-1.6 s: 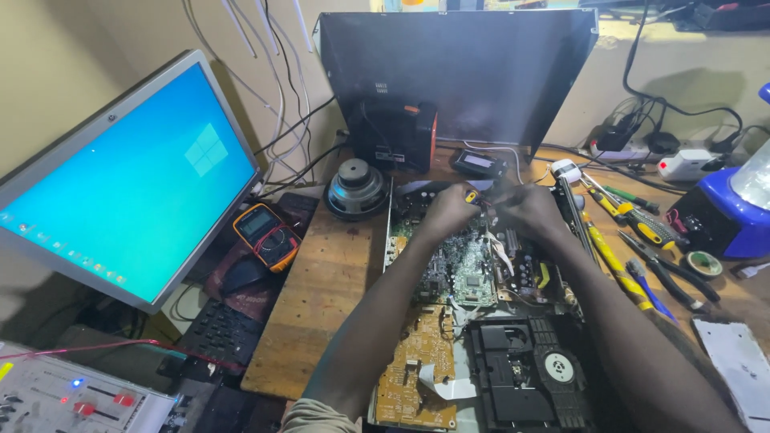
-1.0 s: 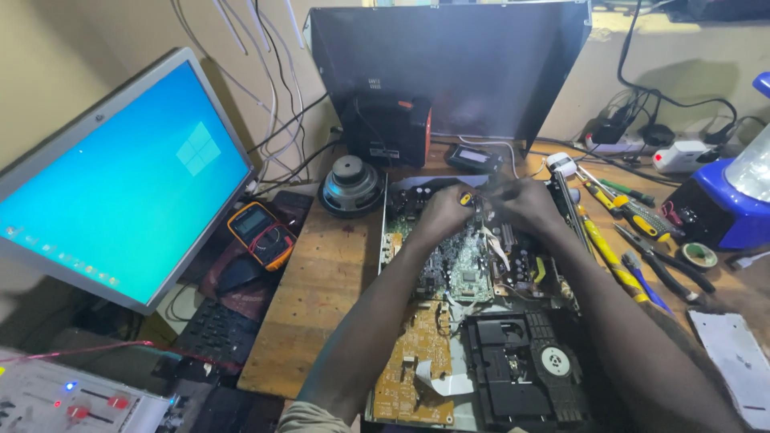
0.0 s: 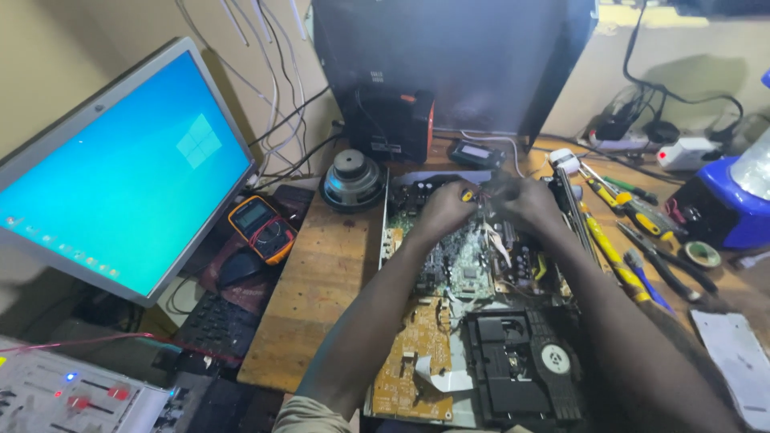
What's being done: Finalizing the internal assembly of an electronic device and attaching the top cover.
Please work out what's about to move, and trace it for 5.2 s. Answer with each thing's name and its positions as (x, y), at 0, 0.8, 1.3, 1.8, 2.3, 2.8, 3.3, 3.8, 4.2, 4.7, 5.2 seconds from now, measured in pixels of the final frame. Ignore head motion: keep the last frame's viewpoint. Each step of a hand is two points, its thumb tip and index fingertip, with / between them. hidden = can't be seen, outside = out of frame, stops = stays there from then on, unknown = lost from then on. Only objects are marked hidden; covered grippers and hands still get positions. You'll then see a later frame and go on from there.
blue and yellow screwdriver: (466, 197) (467, 193) (467, 194) (471, 192) (462, 183) (458, 181) (462, 181) (461, 182) (466, 185) (448, 240) (445, 256)
left hand: (477, 211)/(483, 195) (480, 212)/(484, 196) (477, 208)/(484, 190) (478, 208)/(484, 189) (473, 198)/(476, 181) (471, 191)/(473, 177) (471, 195)/(474, 179) (472, 196)/(474, 180) (477, 197)/(468, 177) (473, 200)/(467, 190) (482, 200)/(478, 197)
right hand: (498, 208)/(494, 202) (496, 207)/(491, 196) (495, 211)/(489, 202) (548, 164)/(539, 158) (527, 159)/(519, 154) (498, 174)/(491, 171) (497, 183)/(493, 168) (499, 187)/(493, 170) (490, 178)/(493, 169) (500, 193)/(491, 176) (489, 197)/(493, 180)

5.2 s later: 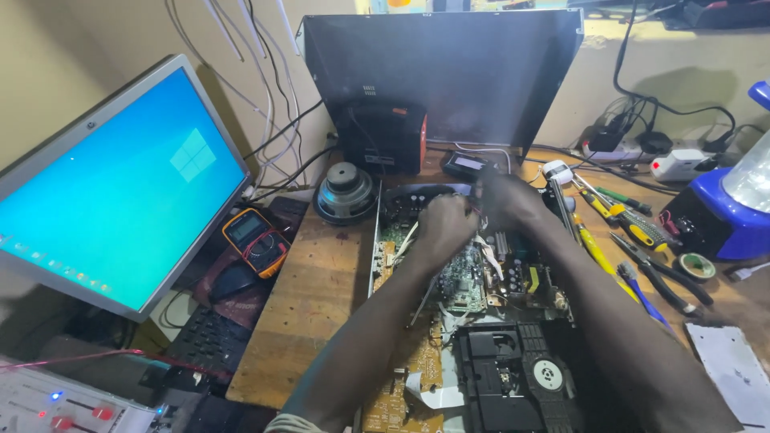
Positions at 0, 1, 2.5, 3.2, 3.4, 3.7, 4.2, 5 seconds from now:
blue and yellow screwdriver: (434, 277) (446, 250) stops
left hand: (470, 220)/(467, 217) (457, 190)/(468, 182) (393, 193)/(396, 180) (392, 199)/(399, 186) (396, 201)/(399, 193) (406, 201)/(412, 191) (406, 194)/(412, 194) (361, 190)/(374, 169)
right hand: (478, 216)/(481, 199) (480, 210)/(479, 194) (486, 183)/(480, 174) (489, 203)/(474, 183) (486, 198)/(472, 173) (470, 188)/(461, 182) (434, 198)/(430, 193) (435, 191)/(429, 182)

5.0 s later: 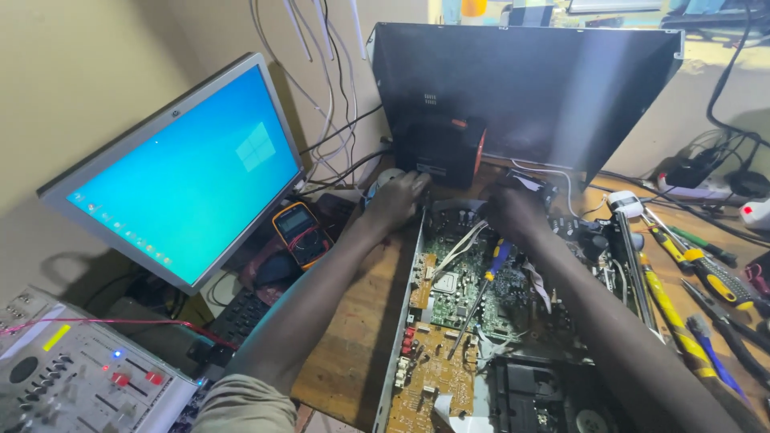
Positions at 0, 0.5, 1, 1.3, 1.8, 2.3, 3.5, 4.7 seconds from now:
left hand: (409, 199)/(425, 180) (419, 193)/(422, 198) (422, 190)/(426, 186) (443, 210)/(443, 202) (450, 207)/(450, 198) (438, 205)/(443, 206) (439, 207)/(445, 206) (445, 220)/(447, 208)
right hand: (485, 210)/(480, 200) (485, 208)/(478, 198) (467, 215)/(461, 204) (481, 209)/(478, 196) (483, 208)/(480, 199) (497, 214)/(497, 199) (507, 227)/(497, 205) (534, 229)/(529, 212)

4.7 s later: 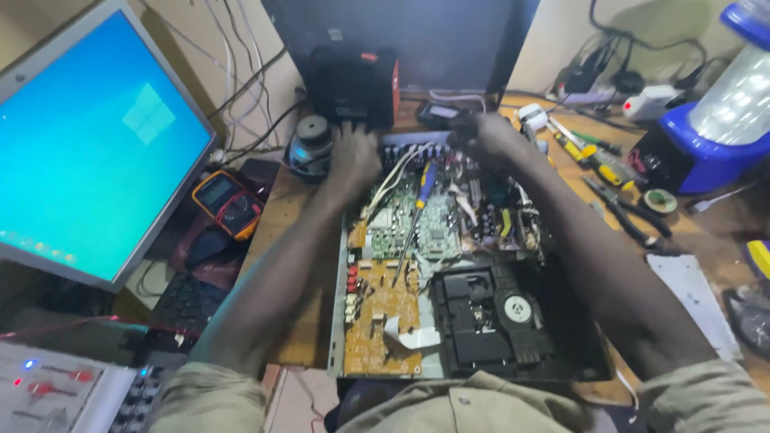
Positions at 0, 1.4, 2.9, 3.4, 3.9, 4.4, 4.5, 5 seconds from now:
blue and yellow screwdriver: (421, 201) (667, 183) hidden (671, 240) stops
black metal top cover: (403, 34) (403, 34) (403, 34) (403, 34) (403, 34) outside outside (441, 103)
white power cable: (623, 380) (623, 380) (579, 235) (506, 183) (478, 173) (478, 173) (478, 173) hidden
left hand: (372, 155)/(372, 143) (460, 205)/(458, 177) (477, 228)/(477, 185) (434, 228)/(434, 196) (392, 90)/(334, 45) (263, 4)/outside outside/(259, 0) (266, 168)/(240, 151)
right hand: (455, 148)/(449, 133) (665, 195)/(666, 185) (567, 186)/(545, 172) (430, 215)/(423, 211) outside outside/(546, 21) outside/(557, 14) (722, 109)/(671, 77)

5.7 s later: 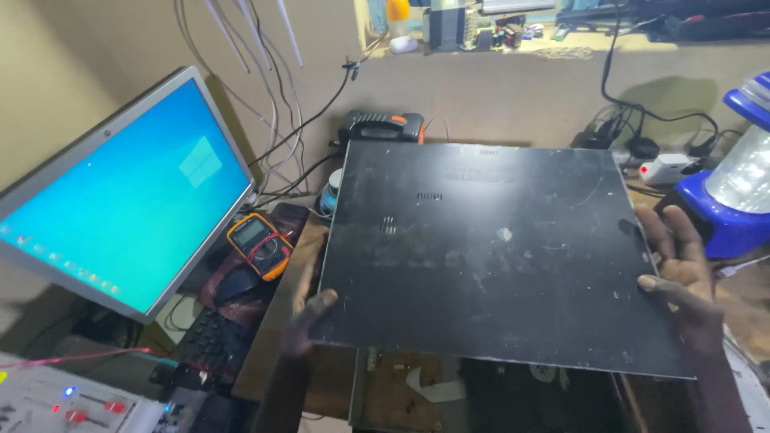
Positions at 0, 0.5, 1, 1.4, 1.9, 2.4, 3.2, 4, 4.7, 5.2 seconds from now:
black metal top cover: (491, 243) (481, 241) (484, 230) (528, 172) (455, 180) (465, 289) (483, 282) (480, 278) (471, 288) (471, 287)
left hand: (333, 293)/(325, 241) (326, 302)/(316, 239) (297, 252)/(302, 211) (264, 139)/(291, 152) (332, 185)/(329, 179) (365, 227)/(380, 228) (400, 229)/(409, 239) (394, 244)/(403, 232) (372, 256)/(377, 252) (368, 257)/(382, 240)
right hand: (646, 284)/(670, 208) (637, 264)/(643, 211) (656, 206)/(631, 206) (721, 175)/(693, 140) (681, 253)/(604, 239) (617, 287)/(601, 256) (572, 286)/(572, 272) (581, 296)/(579, 278) (570, 289)/(574, 276) (588, 303)/(579, 288)

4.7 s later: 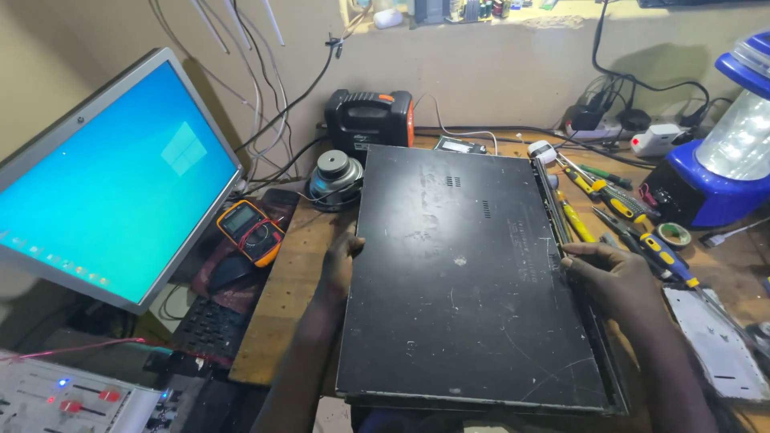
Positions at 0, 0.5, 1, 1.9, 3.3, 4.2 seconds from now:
black metal top cover: (463, 265) (462, 265) (465, 268) (471, 268) (475, 278) (477, 243)
device chassis with circuit boards and disc drive: (475, 404) (475, 404) (475, 404) (475, 404) (472, 290) (475, 257)
left hand: (364, 238)/(368, 234) (359, 239)/(373, 222) (360, 250)/(375, 239) (392, 236)/(391, 232) (336, 376)/(349, 328) (382, 344)/(362, 313)
right hand: (562, 261)/(566, 248) (580, 275)/(571, 261) (577, 287)/(573, 271) (589, 325)/(579, 293) outside/(599, 348) (612, 380)/(603, 310)

